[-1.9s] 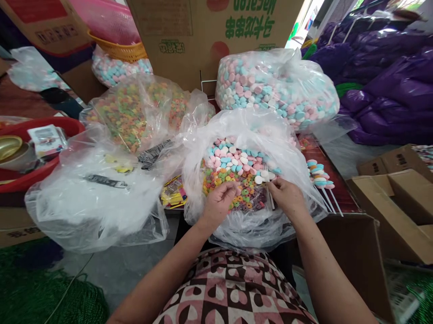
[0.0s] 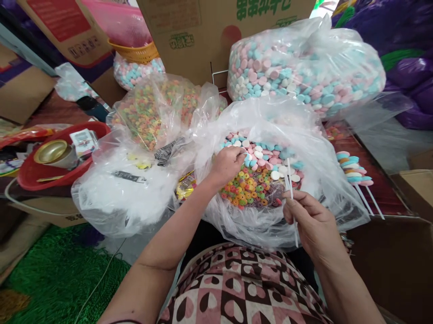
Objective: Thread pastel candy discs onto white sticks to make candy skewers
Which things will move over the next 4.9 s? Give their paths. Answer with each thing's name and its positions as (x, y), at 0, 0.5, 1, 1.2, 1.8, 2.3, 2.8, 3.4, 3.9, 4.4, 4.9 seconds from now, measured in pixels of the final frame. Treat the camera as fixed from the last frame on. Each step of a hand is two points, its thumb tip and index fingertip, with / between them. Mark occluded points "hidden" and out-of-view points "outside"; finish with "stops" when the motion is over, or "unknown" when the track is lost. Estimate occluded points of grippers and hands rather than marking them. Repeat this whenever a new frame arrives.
white skewer stick: (292, 198) (287, 177) (286, 173) (286, 174) (280, 199) (271, 205) (262, 204) (296, 205) (305, 194) (293, 209) (282, 225)
white candy disc: hidden (276, 175) (264, 186) (263, 187) (250, 183) (247, 180) (246, 176) (241, 177) (253, 185) (243, 178) (238, 178)
left hand: (242, 152)/(246, 155) (249, 162)/(252, 165) (254, 174)/(253, 176) (258, 177)/(257, 179) (253, 176)/(251, 184) (247, 173)/(248, 178) (247, 175)/(245, 172) (246, 174)/(242, 172) (256, 181)/(252, 180) (246, 175)/(243, 174) (242, 173)/(237, 173)
right hand: (286, 196)/(282, 197) (277, 185)/(272, 186) (264, 185)/(265, 184) (265, 187)/(266, 186) (274, 189)/(262, 196) (266, 196)/(254, 208) (258, 203)/(247, 210) (290, 194)/(284, 195) (306, 187)/(305, 186) unknown

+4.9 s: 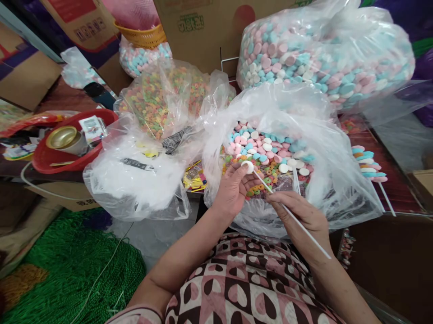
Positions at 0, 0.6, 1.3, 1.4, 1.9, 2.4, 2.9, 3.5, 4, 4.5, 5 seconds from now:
white skewer stick: (291, 214) (279, 195) (277, 197) (277, 197) (278, 200) (282, 197) (291, 192) (290, 193) (273, 194) (276, 193) (271, 196)
white candy disc: (247, 167) (252, 170) (267, 180) (268, 182) (271, 185) (279, 191) (291, 190) (290, 192) (274, 198) (276, 194) (272, 198)
blue candy disc: hidden hidden (265, 177) (265, 179) (269, 183) (276, 188) (291, 186) (289, 188) (272, 193) (274, 189) (271, 194)
orange gummy ring: hidden hidden hidden hidden hidden hidden hidden hidden (259, 168) (267, 176) (267, 188)
left hand: (252, 162)/(245, 163) (261, 167)/(251, 168) (271, 182)/(264, 176) (271, 184)/(265, 177) (272, 187)/(271, 180) (277, 192)/(279, 186) (260, 174)/(259, 172) (249, 172)/(251, 173) (263, 170)/(255, 168) (267, 178)/(265, 176) (257, 165)/(251, 169)
right hand: (274, 201)/(267, 200) (279, 201)/(270, 192) (277, 200)/(267, 194) (277, 199)/(267, 195) (277, 203)/(268, 205) (277, 200)/(274, 210) (287, 192)/(282, 199) (289, 196)/(280, 202) (273, 201)/(264, 206) (275, 197)/(266, 202) (272, 202)/(262, 208)

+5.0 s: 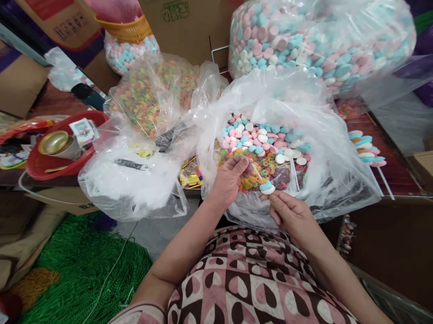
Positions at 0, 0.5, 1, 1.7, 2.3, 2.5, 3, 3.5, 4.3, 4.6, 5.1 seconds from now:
white skewer stick: (267, 188) (266, 190) (301, 177) (296, 176) (281, 165) (283, 165) (291, 181) (275, 193) (276, 185) (292, 177) (303, 176)
white candy disc: (269, 190) (266, 192) (301, 178) (296, 179) (281, 167) (284, 167) (291, 183) (278, 197) (278, 189) (293, 184) (303, 183)
blue candy disc: (267, 186) (264, 187) (301, 173) (296, 175) (281, 164) (283, 162) (290, 178) (276, 192) (277, 186) (292, 180) (303, 180)
orange gummy ring: (263, 181) (262, 183) (299, 168) (294, 169) (280, 158) (282, 157) (288, 173) (273, 188) (275, 181) (291, 175) (303, 174)
pink and blue candy disc pair: hidden hidden hidden hidden (271, 172) (272, 174) (256, 167) (259, 164) (274, 175) (291, 166) (303, 165)
left hand: (250, 158)/(246, 162) (266, 170)/(261, 175) (255, 169)/(255, 171) (258, 153)/(257, 148) (278, 177)/(270, 171) (279, 177)/(274, 170) (264, 164)/(257, 165) (265, 167)/(255, 162) (271, 182)/(277, 173) (251, 147)/(255, 142) (256, 156)/(256, 154)
right hand: (268, 194)/(259, 201) (264, 196)/(260, 204) (297, 179)/(289, 184) (292, 179)/(285, 188) (274, 172)/(271, 173) (274, 172)/(272, 175) (285, 189)/(276, 195) (277, 204)/(267, 207) (274, 189)/(272, 204) (287, 184)/(278, 188) (297, 184)/(288, 189)

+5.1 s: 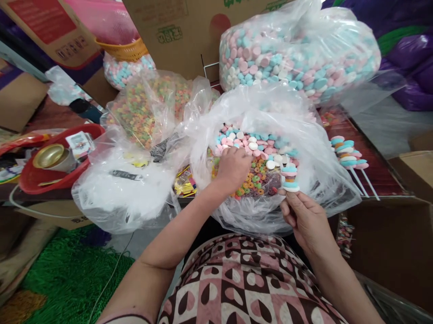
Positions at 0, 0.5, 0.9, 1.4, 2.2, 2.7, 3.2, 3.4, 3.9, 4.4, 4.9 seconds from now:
white skewer stick: (290, 181) (291, 181) (280, 184) (256, 186) (255, 191) (260, 189) (272, 183) (273, 185) (274, 184) (269, 185) (260, 161)
white candy disc: (291, 188) (291, 189) (281, 191) (260, 194) (259, 199) (264, 197) (276, 192) (276, 193) (277, 193) (272, 194) (264, 169)
blue candy disc: (291, 184) (291, 185) (280, 187) (258, 190) (257, 196) (263, 194) (274, 188) (275, 190) (276, 190) (271, 191) (262, 166)
orange gummy ring: (290, 179) (291, 180) (279, 183) (255, 186) (255, 191) (260, 190) (272, 184) (273, 186) (274, 185) (269, 186) (260, 161)
pink and blue candy disc pair: (290, 170) (289, 170) (277, 175) (253, 179) (251, 184) (258, 184) (270, 177) (270, 179) (271, 178) (267, 179) (258, 154)
yellow gummy ring: hidden hidden hidden (245, 164) (248, 179) (253, 177) (267, 170) (267, 172) (269, 171) (263, 171) (255, 146)
left hand: (248, 163)/(248, 161) (240, 170)/(238, 172) (238, 166)/(239, 169) (244, 164)/(243, 165) (243, 161)/(234, 158) (253, 172)/(257, 171) (236, 156)/(241, 151) (221, 151)/(224, 150) (225, 153)/(225, 154) (226, 159)/(224, 161) (247, 170)/(244, 173)
right hand: (285, 189)/(279, 194) (285, 189)/(279, 195) (276, 192)/(270, 198) (256, 195)/(253, 205) (256, 200)/(253, 209) (260, 200)/(260, 210) (270, 193)/(270, 201) (274, 194)/(272, 201) (274, 195)/(274, 203) (270, 197)/(270, 204) (254, 174)/(256, 176)

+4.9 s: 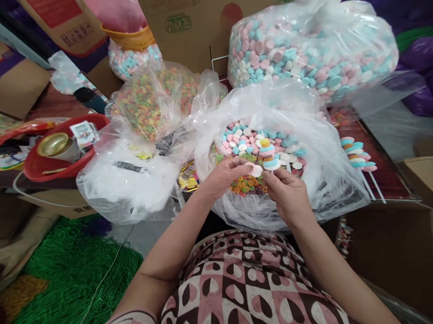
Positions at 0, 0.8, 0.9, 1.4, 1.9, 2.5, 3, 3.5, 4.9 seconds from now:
white skewer stick: (269, 158) (271, 162) (273, 162) (271, 186) (268, 189) (260, 183) (299, 171) (354, 154) (354, 154)
white candy disc: (273, 167) (273, 170) (275, 170) (277, 196) (274, 199) (263, 193) hidden hidden hidden
blue candy disc: (271, 163) (272, 166) (275, 166) (275, 192) (272, 196) (262, 190) hidden hidden hidden
orange gummy ring: (269, 158) (270, 161) (273, 161) (272, 187) (268, 190) (260, 185) hidden hidden hidden
pink and blue candy disc pair: (267, 151) (269, 154) (272, 153) (267, 178) (264, 183) (257, 179) hidden hidden hidden
yellow gummy ring: (265, 143) (267, 146) (271, 145) (263, 170) (260, 177) (255, 174) hidden hidden hidden
pink and white candy disc pair: (254, 169) (261, 176) (263, 176) (247, 165) (254, 166) (252, 168) (294, 155) (345, 139) (345, 139)
left hand: (255, 167)/(251, 169) (266, 177)/(262, 174) (267, 177)/(265, 172) (252, 162)/(248, 161) (258, 168)/(255, 163) (251, 171)/(258, 165) (250, 162)/(251, 156) (245, 165)/(247, 162) (243, 151)/(245, 150)
right hand: (262, 171)/(263, 173) (266, 174)/(267, 181) (266, 173)/(267, 180) (275, 201)/(265, 204) (271, 206)/(264, 210) (264, 194)/(255, 201) unknown

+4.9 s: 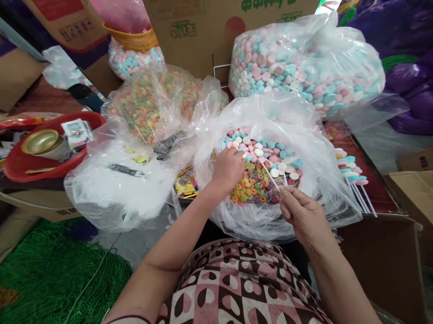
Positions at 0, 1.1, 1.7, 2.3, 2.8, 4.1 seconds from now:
white skewer stick: (271, 177) (263, 164) (266, 176) (261, 198) (262, 200) (286, 191)
white and blue candy disc pair: hidden (248, 171) (252, 184) (248, 177) (248, 179) (286, 193)
left hand: (242, 159)/(244, 158) (252, 171)/(245, 169) (258, 181)/(253, 178) (250, 175)/(247, 172) (256, 183)/(250, 175) (250, 183)/(252, 184)
right hand: (279, 189)/(274, 190) (250, 167)/(250, 171) (265, 185)/(257, 186) (265, 209)/(252, 209) (266, 213)/(256, 214) (282, 198)/(275, 203)

